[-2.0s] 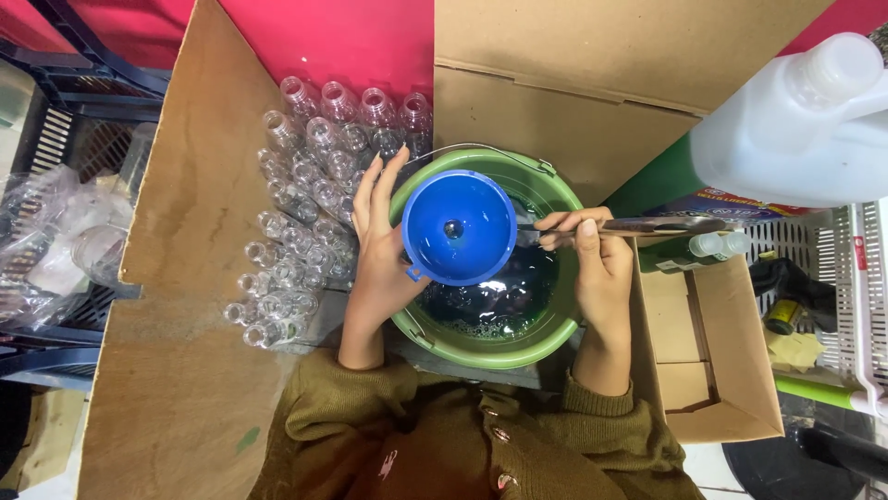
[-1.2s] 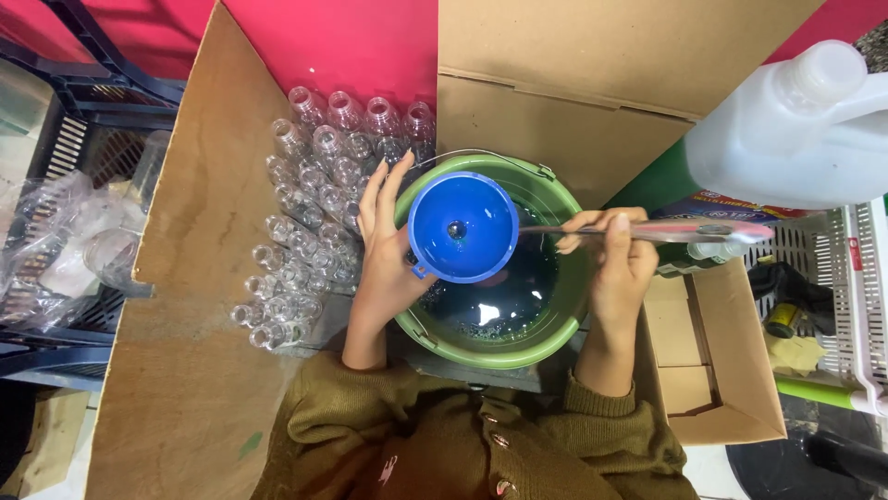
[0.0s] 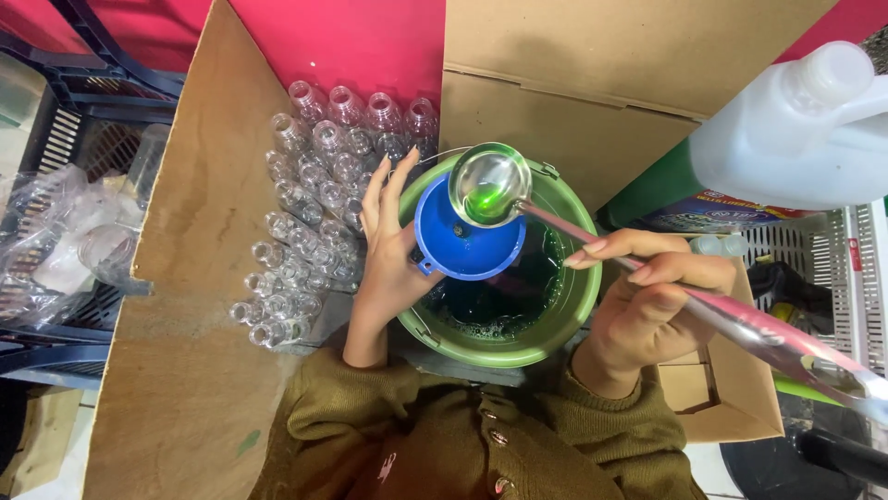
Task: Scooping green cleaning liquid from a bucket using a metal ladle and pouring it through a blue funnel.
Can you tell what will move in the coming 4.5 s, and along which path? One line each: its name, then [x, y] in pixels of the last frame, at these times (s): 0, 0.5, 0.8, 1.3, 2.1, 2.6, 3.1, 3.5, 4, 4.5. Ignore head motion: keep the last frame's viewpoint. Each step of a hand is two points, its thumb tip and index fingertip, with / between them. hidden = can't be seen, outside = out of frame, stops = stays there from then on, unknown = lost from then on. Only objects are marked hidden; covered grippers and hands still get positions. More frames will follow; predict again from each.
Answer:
metal ladle: [619, 256] [614, 260] [615, 264] [616, 266] [613, 270] [608, 274] [609, 284] [579, 298] [579, 302] [585, 290]
right hand: [664, 290]/[646, 269] [655, 285]/[631, 272] [659, 291]/[632, 277] [659, 299]/[628, 281] [653, 303]/[624, 286] [652, 310]/[627, 294] [651, 327]/[620, 307] [610, 371]/[576, 325] [608, 373]/[567, 328] [611, 371]/[574, 322]

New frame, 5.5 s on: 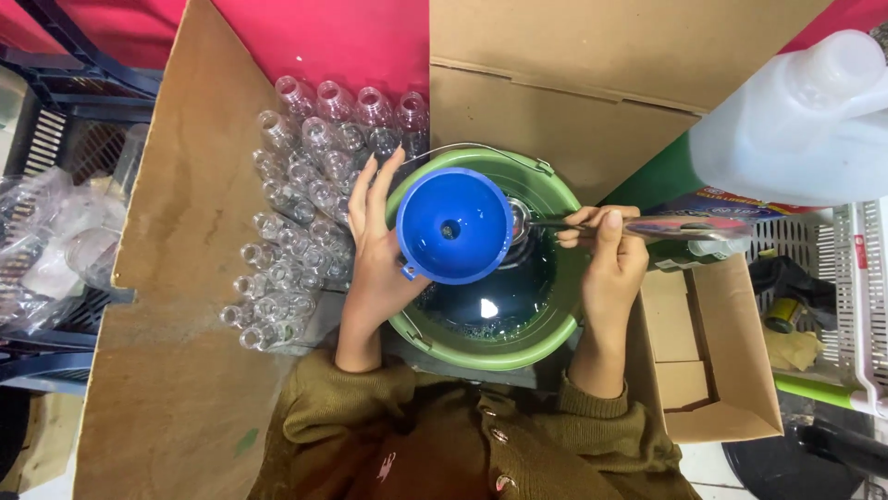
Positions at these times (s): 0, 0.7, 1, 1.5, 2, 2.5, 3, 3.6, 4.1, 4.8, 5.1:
metal ladle: [591, 226] [590, 230] [591, 228] [589, 230] [592, 229] [643, 218] [674, 228] [635, 260] [617, 265] stops
left hand: [465, 249]/[444, 207] [465, 247]/[444, 208] [463, 248]/[445, 210] [466, 247]/[446, 206] [463, 252]/[444, 206] [462, 254]/[447, 225] stops
right hand: [618, 211]/[591, 225] [615, 212]/[589, 229] [614, 213]/[588, 228] [612, 213]/[587, 229] [622, 213]/[594, 227] [705, 210]/[671, 214] [791, 255]/[746, 234] [705, 285]/[672, 266] [676, 286]/[645, 269] [670, 294]/[646, 273] [668, 300]/[642, 282]

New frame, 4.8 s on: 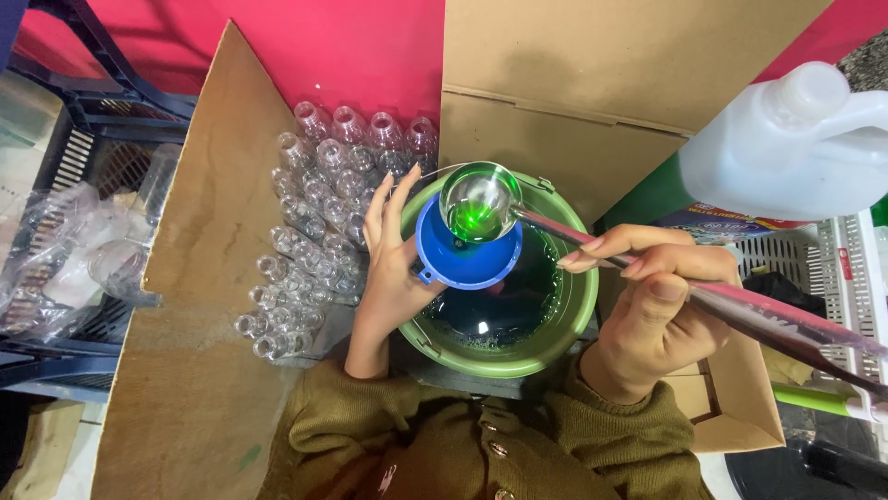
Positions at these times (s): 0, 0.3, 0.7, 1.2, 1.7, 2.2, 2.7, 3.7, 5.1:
metal ladle: [617, 257] [615, 259] [611, 263] [609, 276] [647, 228] [589, 238] stops
left hand: [465, 260]/[456, 236] [464, 258]/[456, 230] [465, 259]/[458, 228] [466, 260]/[456, 238] [468, 260]/[457, 236] [474, 259]/[457, 220] stops
right hand: [665, 276]/[643, 264] [663, 281]/[640, 272] [656, 286]/[635, 271] [654, 320]/[612, 304] [725, 265]/[700, 250] [615, 222]/[589, 236] [609, 222]/[586, 236] stops

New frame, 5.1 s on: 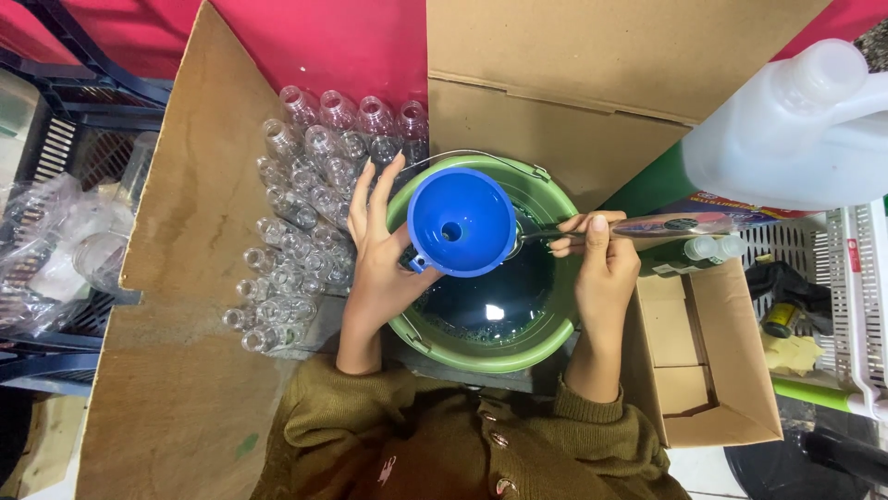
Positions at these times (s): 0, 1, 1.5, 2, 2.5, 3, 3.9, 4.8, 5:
metal ladle: [580, 233] [579, 233] [588, 232] [607, 224] [649, 214] [632, 236] [586, 257] [624, 247] [654, 213]
right hand: [605, 216]/[581, 230] [604, 215]/[580, 232] [612, 219]/[586, 232] [658, 220]/[622, 224] [733, 213]/[693, 215] [717, 248]/[685, 240] [632, 279]/[612, 260] [627, 306]/[665, 310] [673, 213]/[692, 237]

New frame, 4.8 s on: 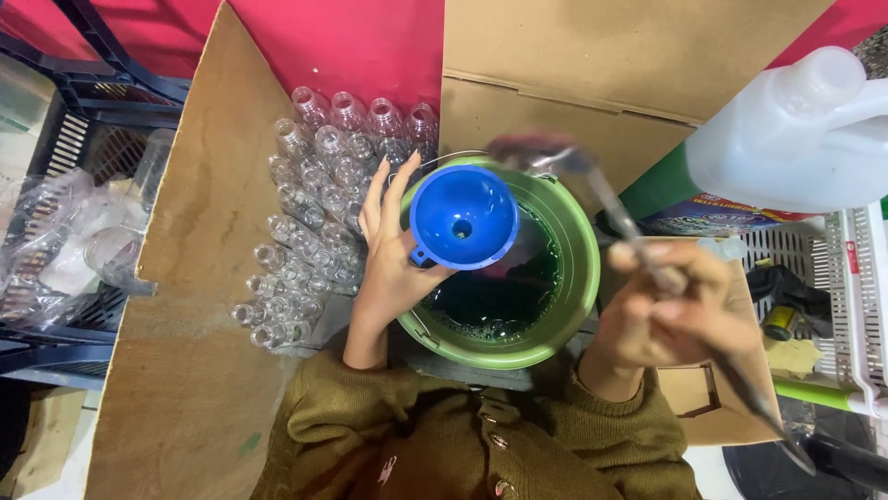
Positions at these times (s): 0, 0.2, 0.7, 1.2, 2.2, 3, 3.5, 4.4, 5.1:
metal ladle: [633, 239] [661, 207] [595, 212] [595, 211] [597, 214] [664, 193] [640, 217] [598, 265] [614, 212]
left hand: [475, 259]/[454, 212] [476, 257]/[453, 204] [478, 252]/[451, 196] [476, 251]/[453, 202] [475, 253]/[446, 189] [473, 252]/[451, 224] [473, 253]/[458, 222] [474, 250]/[460, 214] [477, 254]/[461, 215]
right hand: [636, 296]/[673, 300] [680, 206]/[697, 231] [576, 202]/[590, 207] [577, 204]/[591, 208] [577, 210]/[592, 208] [681, 186]/[714, 197] [653, 208]/[697, 224] [592, 275]/[631, 285] [601, 201]/[617, 202]

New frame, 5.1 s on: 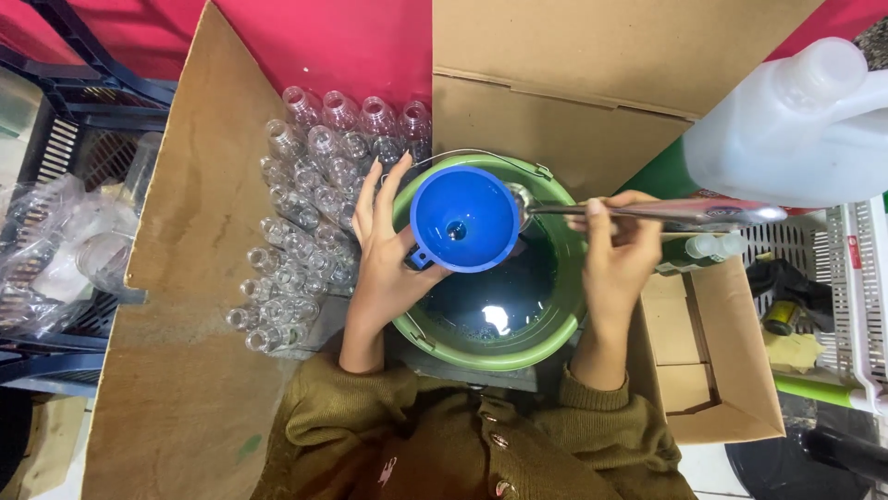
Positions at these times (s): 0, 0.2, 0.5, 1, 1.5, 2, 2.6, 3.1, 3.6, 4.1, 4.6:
metal ladle: [610, 211] [597, 212] [593, 212] [591, 214] [591, 214] [591, 214] [589, 215] [602, 217] [652, 204] [684, 200] [628, 216]
right hand: [597, 200]/[613, 201] [587, 206]/[599, 204] [579, 208]/[593, 208] [576, 209]/[590, 207] [575, 210]/[589, 207] [575, 210]/[588, 208] [571, 212]/[585, 209] [587, 212]/[602, 210] [668, 193]/[693, 197] [720, 188]/[751, 202] [642, 203]/[688, 212]

